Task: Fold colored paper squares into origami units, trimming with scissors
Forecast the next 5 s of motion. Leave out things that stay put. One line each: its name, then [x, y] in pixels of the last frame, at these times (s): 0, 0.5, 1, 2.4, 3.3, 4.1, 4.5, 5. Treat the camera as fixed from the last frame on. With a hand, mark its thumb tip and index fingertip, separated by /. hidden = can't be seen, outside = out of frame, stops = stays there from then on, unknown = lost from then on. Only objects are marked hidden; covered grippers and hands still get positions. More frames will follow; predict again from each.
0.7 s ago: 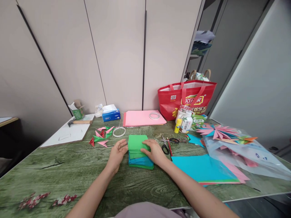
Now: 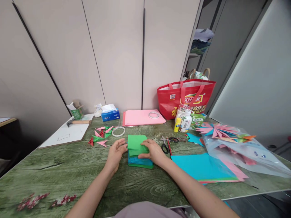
green folded origami unit: [108, 135] [108, 135] [108, 135] [109, 134] [140, 140] [139, 147] [139, 149] [109, 132]
left hand: [128, 145]/[126, 140] [130, 146]/[126, 141] [131, 149]/[131, 147] [108, 134]/[110, 133] [136, 149]/[141, 147] [141, 152]/[137, 158] [141, 154]/[138, 160] [118, 133]/[117, 135]
right hand: [138, 158]/[141, 145] [137, 155]/[138, 149] [141, 150]/[141, 152] [138, 152]/[138, 153] [141, 143]/[141, 142] [139, 149]/[142, 151] [140, 149]/[143, 151] [141, 146]/[139, 144]

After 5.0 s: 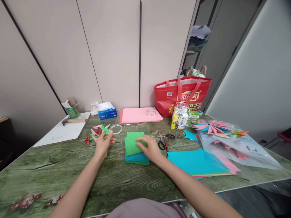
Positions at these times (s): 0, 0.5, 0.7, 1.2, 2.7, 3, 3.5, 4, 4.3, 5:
green folded origami unit: [105, 130] [112, 131] stops
bunch of green paper squares: [134, 143] [134, 143] [134, 143] [134, 143] [135, 142] [136, 142] [136, 140] [136, 140] [137, 141] [157, 121]
stack of colored paper squares: [137, 158] [137, 158] [137, 158] [137, 158] [137, 158] [137, 158] [137, 158] [139, 158] [140, 159] [142, 152]
left hand: [114, 131]/[113, 133] [102, 143]/[101, 141] [99, 140]/[101, 139] [104, 134]/[103, 133] [130, 148]/[128, 144] [129, 144]/[130, 145] [129, 144]/[127, 139] [135, 163]/[137, 147] [136, 164]/[138, 148] [129, 151]/[141, 143]
right hand: [138, 143]/[136, 142] [134, 163]/[134, 143] [135, 162]/[134, 144] [134, 162]/[134, 145] [136, 149]/[137, 144] [135, 152]/[137, 144] [141, 140]/[141, 142] [141, 142]/[141, 141] [139, 149]/[138, 145] [161, 127]/[162, 127]

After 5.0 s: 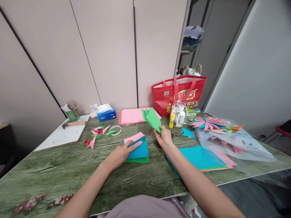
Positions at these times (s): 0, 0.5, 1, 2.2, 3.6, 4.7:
stack of colored paper squares: [137, 149] [138, 148] [137, 147] [135, 147] [132, 137] [136, 154]
bunch of red paper squares: hidden hidden hidden hidden [137, 147] [139, 139]
left hand: [128, 150]/[139, 143] [130, 152]/[138, 142] [130, 153]/[136, 139] [138, 169]/[140, 150] [129, 144]/[129, 149] [135, 153]/[129, 158]
right hand: [159, 126]/[160, 126] [154, 124]/[154, 122] [154, 125]/[154, 121] unknown

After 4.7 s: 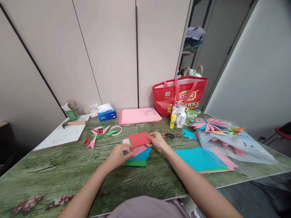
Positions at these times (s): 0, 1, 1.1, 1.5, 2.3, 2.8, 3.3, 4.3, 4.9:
bunch of red paper squares: [140, 140] [137, 143] [138, 143] [138, 143] [138, 143] [137, 144] [130, 149] [135, 145] [135, 146]
thin bunch of green paper squares: hidden hidden hidden hidden hidden hidden [130, 141] hidden [144, 133]
left hand: [136, 153]/[130, 158] [127, 144]/[129, 147] [128, 146]/[130, 148] [129, 148]/[133, 150] [129, 148]/[133, 149] [125, 146]/[129, 145] [114, 138]/[116, 135] [132, 159]/[128, 135] [130, 164]/[137, 148]
right hand: [148, 138]/[145, 135] [145, 140]/[144, 140] [145, 141]/[144, 141] [145, 140]/[144, 142] [145, 141]/[144, 142] [144, 139]/[144, 140] [143, 142]/[144, 139] unknown

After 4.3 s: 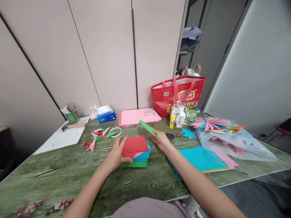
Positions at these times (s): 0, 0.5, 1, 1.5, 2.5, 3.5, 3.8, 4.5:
stack of colored paper squares: [139, 158] [139, 155] [137, 151] [130, 138] [136, 152] [131, 142] [132, 144] [134, 146]
bunch of red paper squares: [135, 146] [135, 148] [133, 142] [129, 135] [135, 147] [132, 147] [134, 148] [134, 151]
thin bunch of green paper squares: hidden [143, 135] [146, 130] [148, 134] [139, 164] [131, 131] [132, 135] [134, 138]
left hand: [132, 160]/[128, 137] [130, 166]/[137, 149] [134, 165]/[137, 143] [125, 150]/[127, 137] [134, 155]/[134, 150] [134, 149]/[117, 134] [135, 154]/[117, 136] [125, 141]/[129, 143]

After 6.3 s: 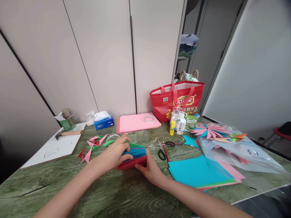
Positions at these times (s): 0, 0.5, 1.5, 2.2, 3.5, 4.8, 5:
stack of colored paper squares: [135, 157] [132, 154] [138, 150] [133, 162] [132, 170] stops
bunch of red paper squares: [133, 164] [133, 163] [139, 147] [134, 172] hidden hidden hidden
blue paper square: [135, 151] [134, 148] [133, 163] [133, 158] [133, 156] [125, 152] [127, 154]
left hand: [130, 157]/[129, 155] [129, 145]/[130, 148] [126, 151]/[126, 142] [133, 173]/[133, 158] [128, 164]/[131, 167] [128, 155]/[123, 143] [129, 156]/[125, 146]
right hand: [137, 166]/[139, 153] [136, 164]/[139, 152] [146, 156]/[142, 152] [141, 177]/[138, 153] unknown

